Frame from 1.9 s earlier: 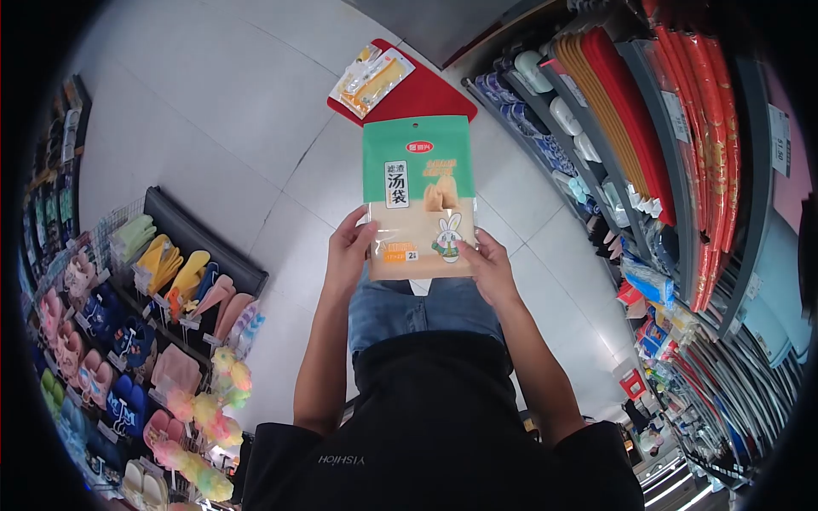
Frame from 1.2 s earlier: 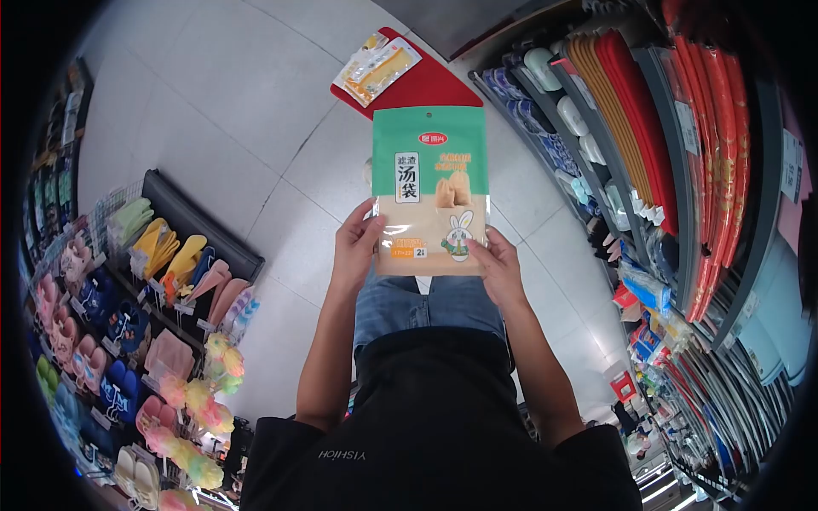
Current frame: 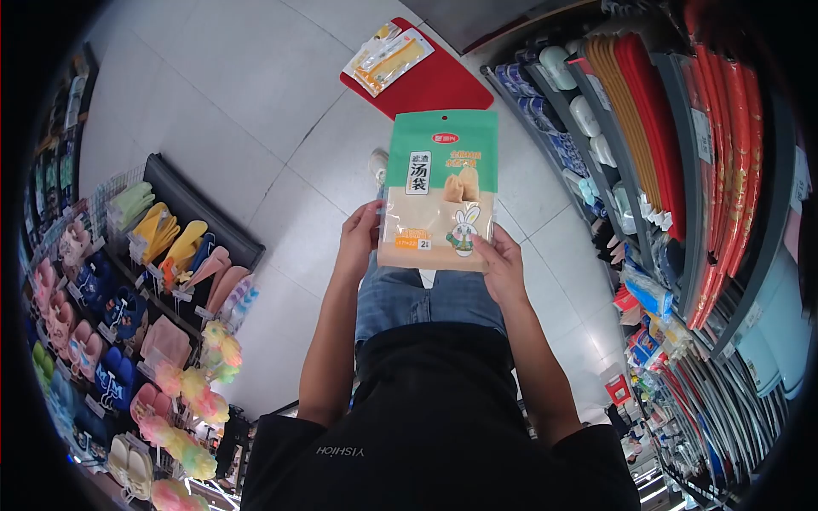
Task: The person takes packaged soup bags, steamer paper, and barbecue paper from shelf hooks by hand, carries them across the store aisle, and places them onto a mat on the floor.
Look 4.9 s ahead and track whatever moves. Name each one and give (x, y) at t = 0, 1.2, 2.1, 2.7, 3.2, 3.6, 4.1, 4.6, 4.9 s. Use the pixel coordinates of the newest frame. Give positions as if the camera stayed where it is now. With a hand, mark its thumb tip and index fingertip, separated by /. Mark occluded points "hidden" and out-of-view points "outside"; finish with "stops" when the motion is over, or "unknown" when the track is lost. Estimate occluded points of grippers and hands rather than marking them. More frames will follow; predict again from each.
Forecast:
green and tan soup bag packs: (438, 192) (435, 142) (435, 93) stops
left hand: (373, 206)/(385, 204) (385, 229)/(353, 213) (394, 230)/(361, 217) (407, 270)/(398, 267) (417, 291)/(418, 287) (345, 327)/(345, 321) (376, 312)/(378, 308) (491, 337)/(489, 332) (549, 371)/(548, 366)
right hand: (477, 236)/(472, 222) (441, 138)/(442, 135) (438, 164)/(439, 161) (485, 251)/(485, 245) (516, 292)/(514, 288) (491, 339)/(489, 336) (501, 367)/(500, 362) (487, 380)/(485, 377) (504, 389)/(503, 386)

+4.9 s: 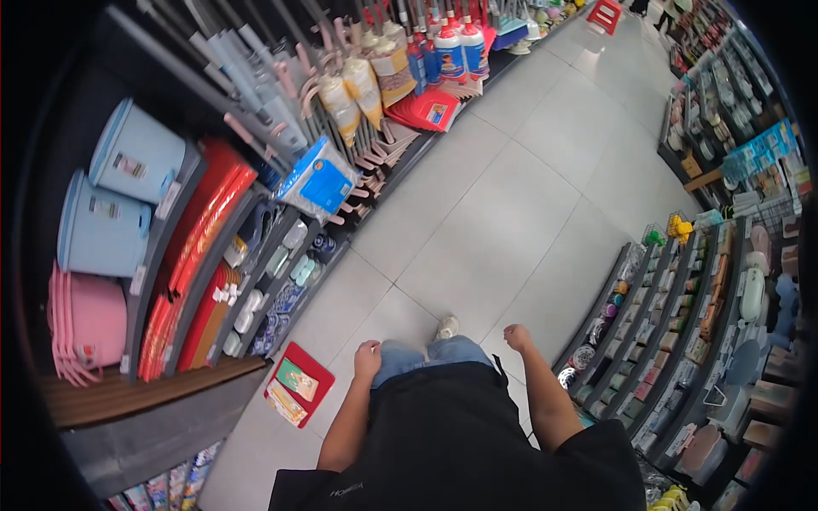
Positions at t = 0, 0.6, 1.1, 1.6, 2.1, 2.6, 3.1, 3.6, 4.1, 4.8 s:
left hand: (378, 344)/(378, 342) (403, 302)/(399, 307) (501, 70)/(503, 74) (502, 101)/(500, 104) (536, 78)/(529, 82) (546, 8)/(544, 10) (564, 10)/(563, 13) (579, 12)/(577, 13) outside outside
right hand: (506, 333)/(506, 331) (543, 282)/(542, 284) (587, 197)/(585, 198) (607, 170)/(605, 172) (608, 69)/(607, 71) (617, 63)/(615, 66) (630, 60)/(629, 62) (628, 30)/(626, 30) (633, 29)/(631, 30) (637, 20)/(637, 21)

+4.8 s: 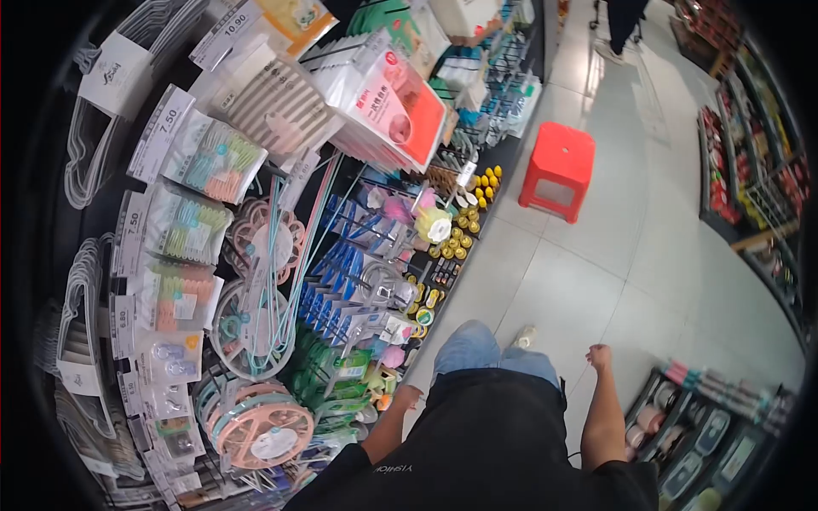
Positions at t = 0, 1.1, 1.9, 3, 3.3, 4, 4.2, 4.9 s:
left hand: (420, 401)/(421, 398) (481, 317)/(479, 313) (533, 280)/(532, 281) (529, 276)/(530, 285) (529, 275)/(530, 283) (531, 275)/(533, 283) stops
right hand: (592, 345)/(589, 348) (460, 74)/(459, 79) (428, 45)/(427, 46) outside outside (477, 5)/(474, 7) (441, 16)/(440, 13) (432, 19)/(432, 21)

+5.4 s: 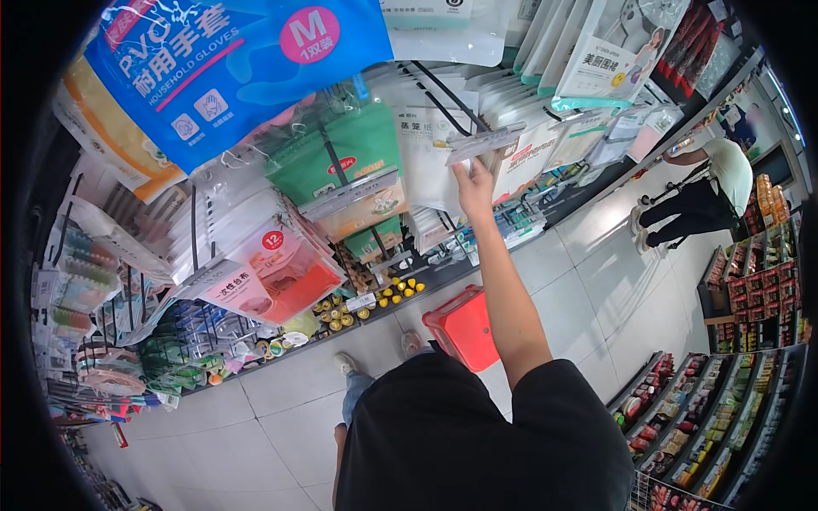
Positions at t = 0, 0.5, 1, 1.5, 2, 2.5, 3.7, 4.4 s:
white steamer paper packs: (435, 156) (425, 147) (428, 153) (438, 170) (467, 199) (482, 224) (284, 384) (232, 474)
single white steamer paper pack: hidden hidden hidden hidden hidden hidden (378, 339) (263, 468)
left hand: (347, 424)/(347, 428) (348, 424)/(348, 429) (346, 421)/(346, 428) (345, 424)/(348, 430) (342, 421)/(344, 422) (358, 353)/(356, 344) (281, 408)/(288, 398) (245, 486)/(247, 477)
right hand: (454, 162)/(452, 156) (427, 148)/(438, 137) (438, 156)/(451, 147) (453, 169)/(454, 163) (501, 199)/(497, 188) (509, 226)/(504, 213) (387, 342)/(373, 331) (254, 459)/(265, 471)

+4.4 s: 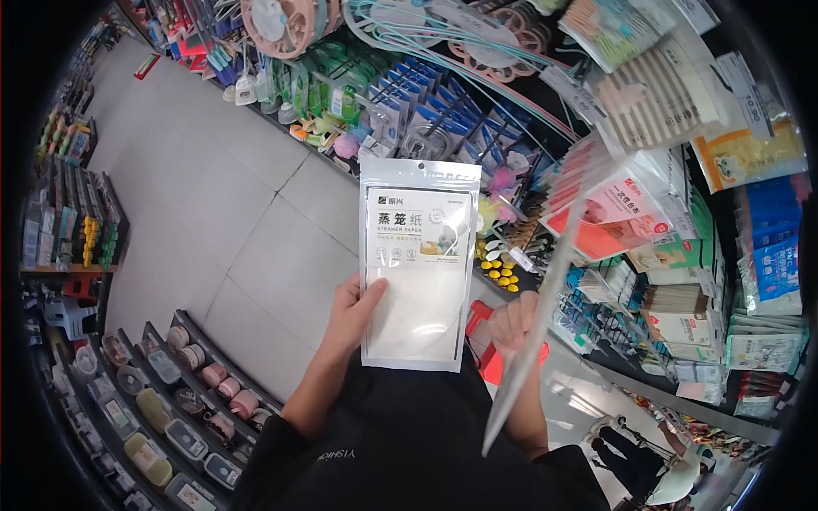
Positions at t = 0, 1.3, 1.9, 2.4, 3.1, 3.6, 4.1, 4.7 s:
white steamer paper packs: (417, 264) (214, 203) (206, 113) (180, 103) (115, 117) (103, 116) (101, 98) (87, 98)
single white steamer paper pack: (537, 319) (216, 204) (210, 109) (183, 100) (123, 106) (110, 104) (106, 89) (92, 89)
left hand: (381, 282)/(391, 275) (203, 228)/(208, 223) (190, 130)/(199, 133) (164, 121)/(174, 121) (108, 125)/(113, 124) (98, 121)/(102, 121) (95, 101)/(99, 102) (82, 103)/(86, 102)
right hand: (545, 304)/(527, 321) (234, 199)/(235, 189) (226, 103)/(228, 100) (193, 90)/(202, 77) (123, 114)/(127, 114) (112, 104)/(115, 106) (109, 87)/(111, 89) (92, 94)/(94, 94)

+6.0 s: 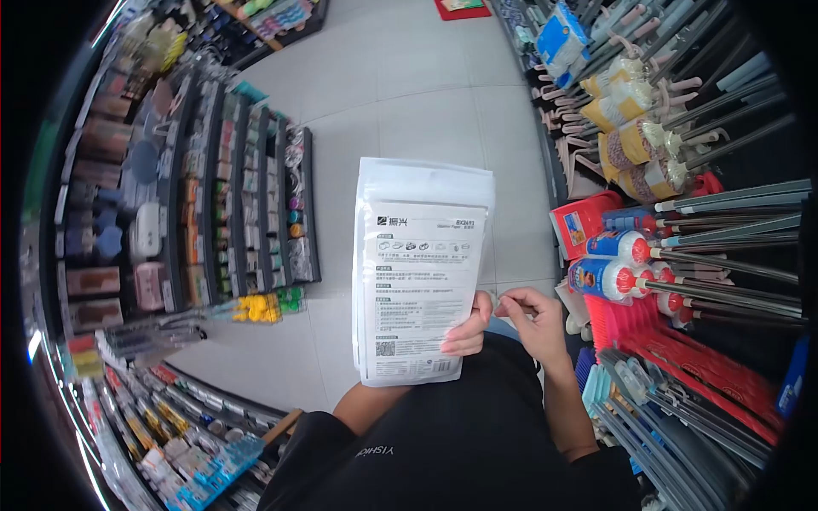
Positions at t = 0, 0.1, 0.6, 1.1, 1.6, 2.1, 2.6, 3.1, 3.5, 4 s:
white steamer paper packs: (419, 272) (419, 224) (324, 42) (305, 27) outside outside outside outside outside outside
left hand: (431, 273)/(485, 316) (430, 224)/(483, 272) (336, 41)/(360, 57) (311, 26)/(333, 24) outside outside outside outside outside outside
right hand: (507, 301)/(504, 300) (504, 271)/(501, 271) (412, 102)/(411, 104) (374, 55)/(373, 59) outside outside outside outside outside outside

